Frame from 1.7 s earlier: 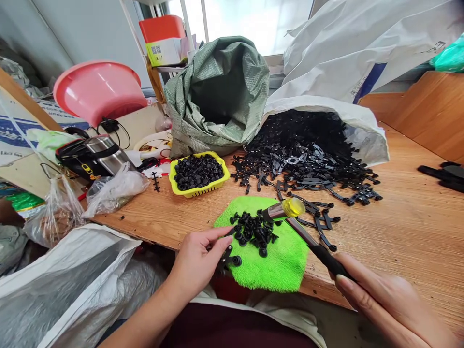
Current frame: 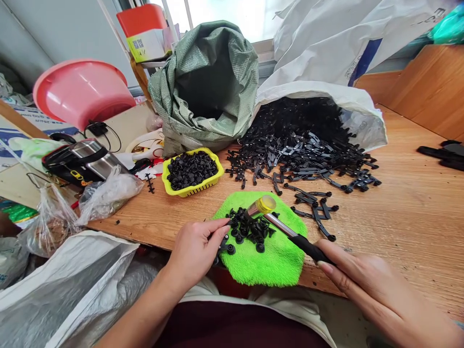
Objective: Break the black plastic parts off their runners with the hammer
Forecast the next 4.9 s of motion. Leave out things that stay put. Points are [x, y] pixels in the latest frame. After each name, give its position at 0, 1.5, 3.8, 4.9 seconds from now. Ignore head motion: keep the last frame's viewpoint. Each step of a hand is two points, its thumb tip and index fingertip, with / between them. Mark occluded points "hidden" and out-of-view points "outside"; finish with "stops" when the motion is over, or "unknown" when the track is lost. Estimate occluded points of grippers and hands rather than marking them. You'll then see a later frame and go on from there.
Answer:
small hammer with yellow head and black grip: [287, 231] [265, 227] hidden [265, 246]
bunch of black plastic runners: [222, 246] [225, 239] [201, 220] [206, 216]
left hand: [227, 228]/[231, 222] [225, 226]/[220, 234] [210, 221]/[204, 214] [218, 220]/[205, 215]
right hand: [331, 263]/[314, 268] [302, 249]/[304, 260] unknown

